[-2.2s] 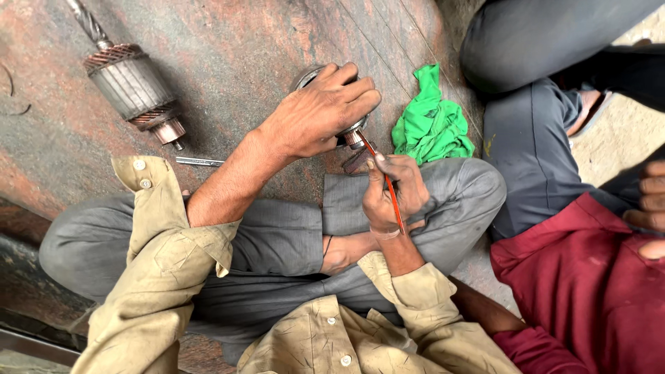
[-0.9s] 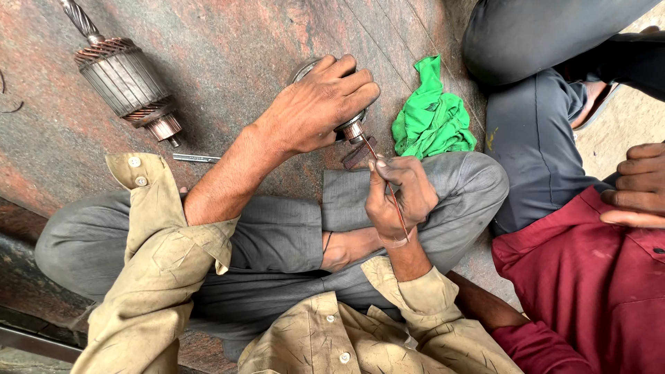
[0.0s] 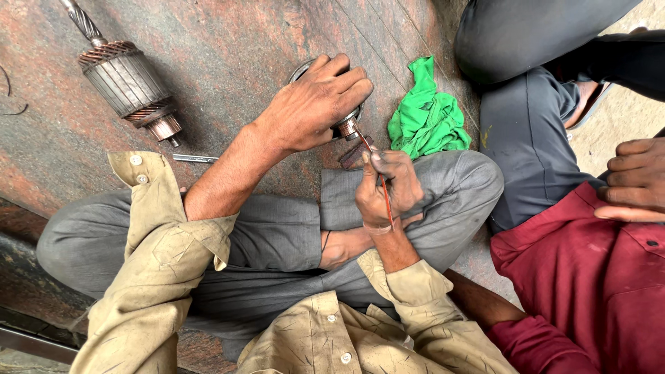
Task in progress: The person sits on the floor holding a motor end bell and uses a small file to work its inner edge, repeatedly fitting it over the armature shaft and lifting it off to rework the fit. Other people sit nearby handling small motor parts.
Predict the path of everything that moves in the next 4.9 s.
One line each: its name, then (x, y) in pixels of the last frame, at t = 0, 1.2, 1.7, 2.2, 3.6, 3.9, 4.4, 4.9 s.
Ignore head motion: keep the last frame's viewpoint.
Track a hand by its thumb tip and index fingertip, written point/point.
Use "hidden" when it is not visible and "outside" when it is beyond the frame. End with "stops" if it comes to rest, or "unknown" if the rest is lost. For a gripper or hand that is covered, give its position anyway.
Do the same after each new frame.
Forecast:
thin orange file blade: (382, 180) (387, 175) (398, 180) (386, 179) (392, 174) (390, 175) (381, 171) (379, 171)
right hand: (367, 148)/(377, 158) (369, 151)/(380, 158) (377, 161)/(387, 163) (369, 155)/(379, 161) (373, 154)/(386, 158) (371, 155)/(383, 159) (363, 147)/(376, 156) (363, 150)/(375, 160)

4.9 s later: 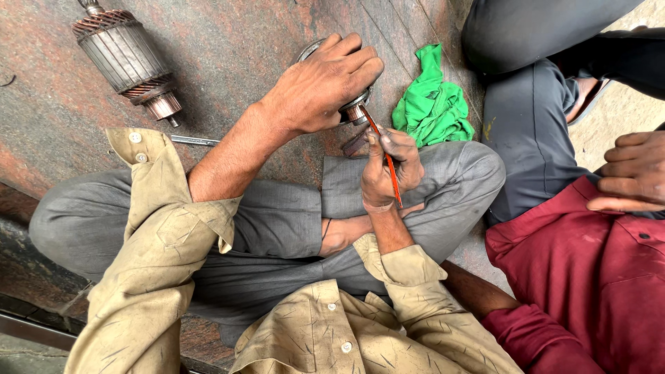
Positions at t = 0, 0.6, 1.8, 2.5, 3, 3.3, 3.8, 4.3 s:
thin orange file blade: (388, 156) (394, 165) (408, 158) (399, 156) (402, 158) (401, 151) (410, 159) (407, 160)
right hand: (372, 133)/(384, 144) (377, 139)/(389, 146) (387, 135)/(399, 138) (380, 134)/(394, 141) (381, 136)/(395, 144) (380, 129)/(392, 136) (391, 139)/(401, 143) (384, 140)/(397, 147)

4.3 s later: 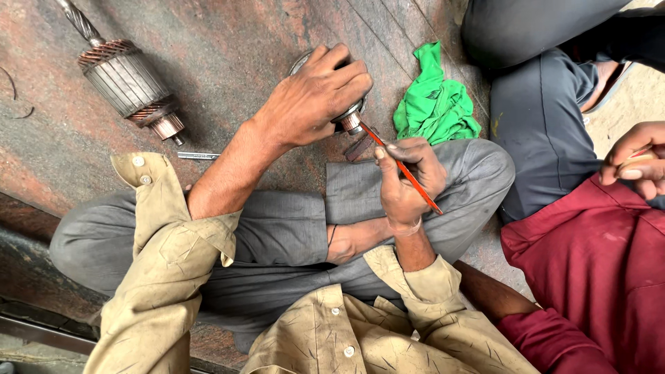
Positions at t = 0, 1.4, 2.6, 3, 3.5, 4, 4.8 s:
thin orange file blade: (402, 167) (389, 160) (396, 165) (395, 162) (395, 166) (399, 169) (387, 164)
right hand: (378, 147)/(391, 154) (369, 142)/(383, 150) (374, 144)/(387, 150) (373, 142)/(385, 147) (372, 144)/(385, 151) (378, 148)/(389, 154) (366, 138)/(382, 149)

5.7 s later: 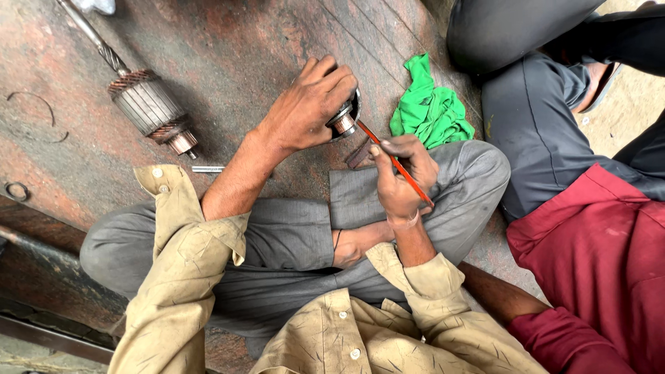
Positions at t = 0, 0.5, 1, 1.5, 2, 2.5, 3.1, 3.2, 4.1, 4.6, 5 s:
thin orange file blade: (396, 163) (381, 162) (385, 166) (381, 160) (393, 163) (381, 161) (381, 161) (382, 164) (389, 165) (389, 166) (381, 169)
right hand: (372, 146)/(385, 149) (363, 143)/(374, 147) (365, 147)/(376, 149) (364, 144)/(376, 147) (370, 148)/(382, 150) (364, 143)/(375, 146) (360, 139)/(373, 145) (363, 145)/(375, 149) (373, 150)/(383, 153) (366, 148)/(378, 152) (362, 148)/(374, 153)

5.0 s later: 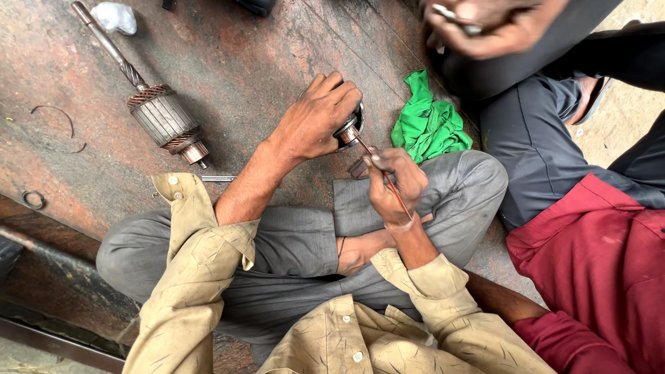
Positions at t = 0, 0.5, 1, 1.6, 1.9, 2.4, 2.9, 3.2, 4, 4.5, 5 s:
thin orange file blade: (386, 177) (393, 172) (387, 174) (385, 174) (383, 173) (385, 178) (378, 176) (378, 178) (411, 170) (405, 175) (396, 179)
left hand: (337, 131)/(353, 102) (337, 130)/(351, 105) (338, 130)/(352, 103) (335, 130)/(350, 101) (337, 131)/(350, 103) (340, 130)/(353, 107) (343, 129)/(350, 114) (337, 131)/(349, 112) (344, 135)/(349, 121) stops
right hand: (368, 157)/(379, 161) (373, 157)/(386, 160) (366, 156)/(381, 163) (365, 157)/(379, 163) (365, 154)/(377, 160) (367, 157)/(377, 162) (365, 158)/(374, 165) (363, 160)/(373, 166) (393, 163)/(404, 160) (382, 167)/(395, 164) (374, 163)/(388, 166)

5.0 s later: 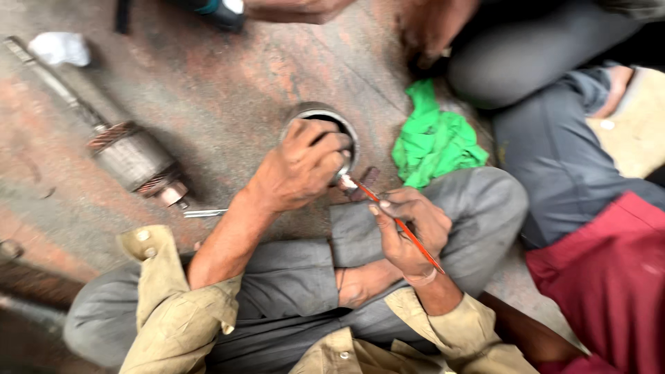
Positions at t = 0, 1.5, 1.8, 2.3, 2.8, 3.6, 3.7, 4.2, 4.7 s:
thin orange file blade: (400, 224) (399, 224) (410, 223) (403, 223) (388, 213) (388, 211) (396, 218) (396, 217) (386, 229)
left hand: (335, 169)/(340, 157) (330, 176)/(340, 159) (330, 175)/(338, 159) (330, 175)/(339, 159) (328, 179)/(335, 157) (325, 176)/(332, 155) stops
right hand: (373, 203)/(390, 209) (377, 204)/(388, 208) (385, 204)/(399, 208) (378, 205)/(391, 209) (365, 195)/(380, 201) (367, 193)/(380, 197) (374, 199)/(386, 202) (370, 203)/(385, 205) (364, 204)/(376, 210)

